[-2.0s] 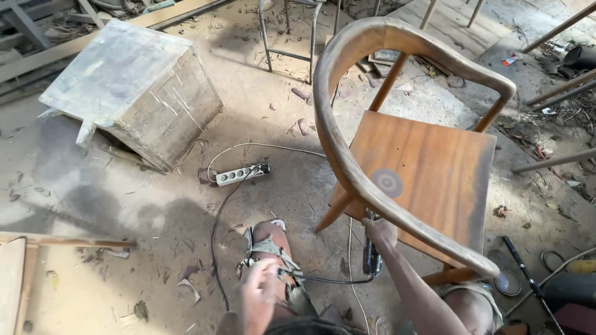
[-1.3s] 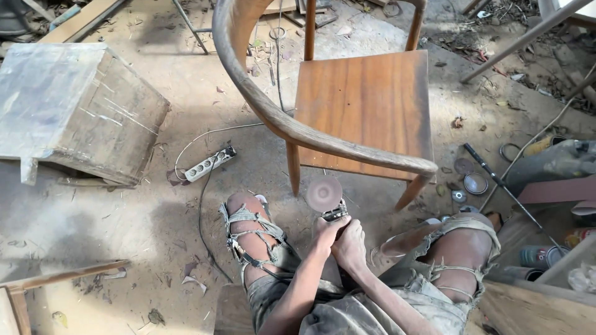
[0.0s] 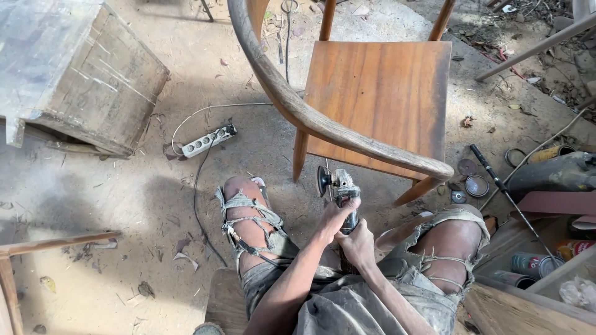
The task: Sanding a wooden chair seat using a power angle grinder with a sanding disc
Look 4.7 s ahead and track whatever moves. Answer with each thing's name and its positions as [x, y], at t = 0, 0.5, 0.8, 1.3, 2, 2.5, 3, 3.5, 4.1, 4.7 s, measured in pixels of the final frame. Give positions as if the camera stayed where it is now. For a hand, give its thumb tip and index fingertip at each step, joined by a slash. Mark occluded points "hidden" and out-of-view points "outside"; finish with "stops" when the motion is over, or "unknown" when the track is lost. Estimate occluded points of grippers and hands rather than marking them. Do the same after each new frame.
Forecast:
angle grinder with sanding disc: [346, 210] [341, 211] [339, 210] [323, 217] [290, 202] [289, 198] [290, 207] [298, 205] [281, 205] [303, 216]
wooden chair with curved armrest: [375, 99] [362, 89] [358, 91] [343, 103] [331, 107] [344, 122] [380, 139] [395, 135] [360, 119] [359, 121]
left hand: [362, 203]/[355, 212] [358, 203]/[351, 200] [358, 207]/[351, 201] [332, 209]/[326, 207] [295, 196]/[300, 195] [293, 196]/[294, 193] [291, 199]/[290, 195] [301, 200]/[293, 193] [284, 196]/[275, 189] [303, 204]/[302, 202]
right hand: [334, 233]/[350, 230] [404, 171]/[415, 143] [400, 170]/[409, 160] [319, 163]/[338, 161] [380, 55]/[407, 22] [420, 41]/[439, 25] [494, 79]/[505, 73] [358, 240]/[357, 202] [286, 178]/[292, 163] [323, 188]/[320, 182]

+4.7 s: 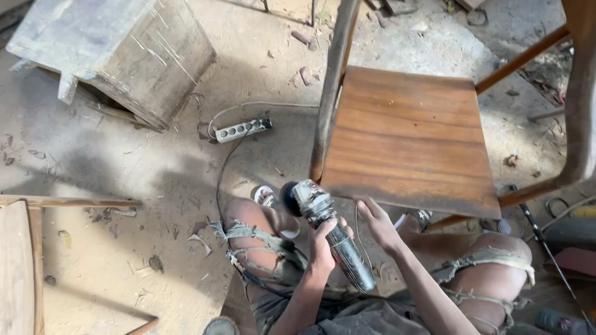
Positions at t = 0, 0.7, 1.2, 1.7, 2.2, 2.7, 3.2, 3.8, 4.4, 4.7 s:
angle grinder with sanding disc: [331, 231] [385, 251] [365, 246] [392, 252] [443, 253] [393, 236] [497, 247] [495, 241] [405, 230] [374, 233]
left hand: [335, 219]/[333, 214] [388, 239]/[398, 241] [367, 231]/[375, 231] [397, 238]/[408, 239] [459, 242]/[459, 238] [423, 228]/[400, 227] [535, 249]/[499, 241] [532, 245]/[496, 236] [430, 226]/[408, 229] [398, 219]/[374, 220]
right hand: [358, 206]/[355, 196] [384, 277]/[383, 260] [360, 269]/[367, 256] [382, 268]/[392, 260] [429, 267]/[437, 267] [385, 263]/[392, 254] [477, 261]/[482, 270] [476, 253]/[477, 263] [393, 251]/[397, 253] [367, 262]/[375, 257]

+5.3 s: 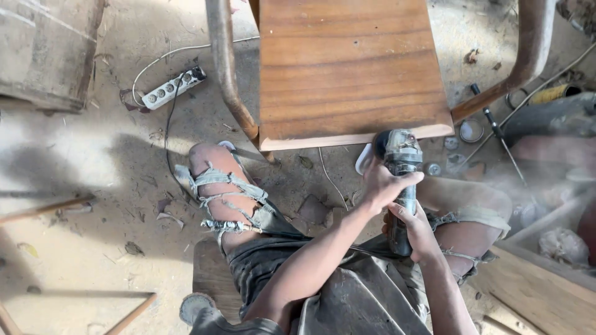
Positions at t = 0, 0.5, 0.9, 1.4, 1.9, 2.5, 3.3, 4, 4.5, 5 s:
angle grinder with sanding disc: [402, 184] [306, 191] [278, 195] [279, 185] [318, 174] [392, 180] [390, 179] [434, 172] [389, 172] [342, 182]
left hand: [424, 171]/[403, 164] [316, 173]/[310, 174] [283, 175]/[282, 175] [284, 166]/[279, 166] [326, 158]/[321, 156] [404, 166]/[391, 158] [417, 168]/[397, 178] [469, 165]/[434, 162] [419, 167]/[396, 175] [375, 161]/[341, 174]
right hand: [386, 202]/[393, 200] [304, 218]/[312, 203] [278, 223]/[286, 209] [277, 210]/[286, 197] [316, 201]/[327, 192] [384, 198]/[392, 198] [380, 200]/[382, 199] [420, 188]/[421, 192] [379, 193]/[379, 195] [333, 198]/[339, 197]

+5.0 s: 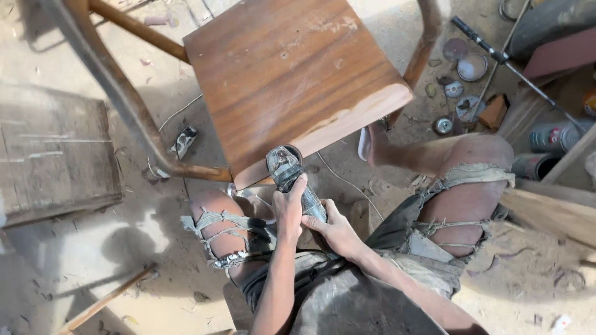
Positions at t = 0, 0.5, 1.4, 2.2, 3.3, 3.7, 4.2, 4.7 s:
angle grinder with sanding disc: [300, 194] [380, 141] [394, 138] [294, 215] [307, 202] [258, 235] [247, 241] [245, 238]
left hand: [314, 167]/[298, 184] [403, 129]/[384, 140] [417, 132]/[396, 147] [303, 199]/[297, 208] [305, 194]/[308, 186] [248, 225]/[256, 215] [236, 232]/[244, 220] [230, 231]/[240, 219]
right hand: [296, 214]/[309, 203] [370, 167]/[380, 166] [377, 167]/[391, 163] [294, 242]/[309, 232] [321, 231]/[327, 214] [270, 262]/[276, 241] [258, 268]/[264, 246] [259, 262]/[265, 240]

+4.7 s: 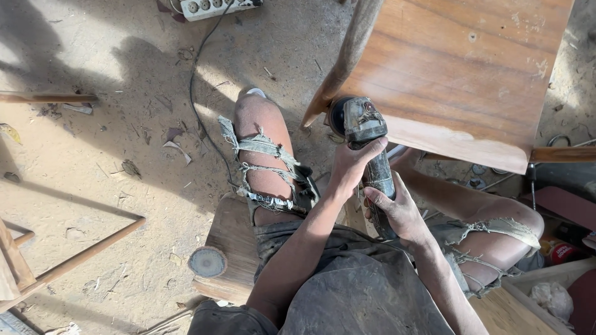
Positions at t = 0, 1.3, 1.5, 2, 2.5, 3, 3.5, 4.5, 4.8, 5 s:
angle grinder with sanding disc: [372, 158] [476, 175] [442, 162] [461, 169] [517, 172] [515, 174] [514, 179] [403, 150] [393, 152] [423, 172]
left hand: [394, 143]/[378, 139] [513, 173]/[479, 164] [476, 151]/[444, 151] [498, 162]/[452, 144] [562, 178]/[518, 156] [554, 179]/[513, 164] [564, 188]/[520, 170] [438, 146]/[400, 135] [432, 143]/[391, 136] [471, 161]/[435, 155]
right hand: [365, 190]/[372, 175] [459, 190]/[456, 194] [427, 179]/[425, 178] [460, 187]/[451, 182] [505, 189]/[492, 190] [499, 194]/[491, 193] [495, 194]/[484, 196] [392, 176]/[385, 175] [376, 183]/[378, 183] [403, 198]/[407, 198]

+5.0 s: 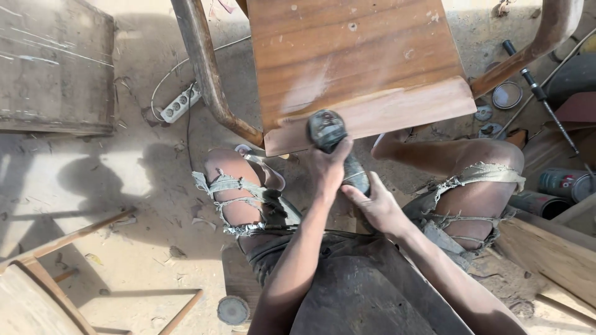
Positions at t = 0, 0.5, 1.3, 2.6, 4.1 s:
angle grinder with sanding disc: [342, 158] [391, 162] [288, 160] [325, 150] [297, 168]
left hand: [362, 133]/[346, 139] [404, 143]/[389, 146] [281, 135]/[286, 142] [314, 128]/[315, 131] [302, 145]/[296, 149]
right hand: [338, 187]/[350, 183] [388, 182]/[392, 174] [284, 179]/[295, 157] [329, 170]/[342, 151] [297, 188]/[305, 176]

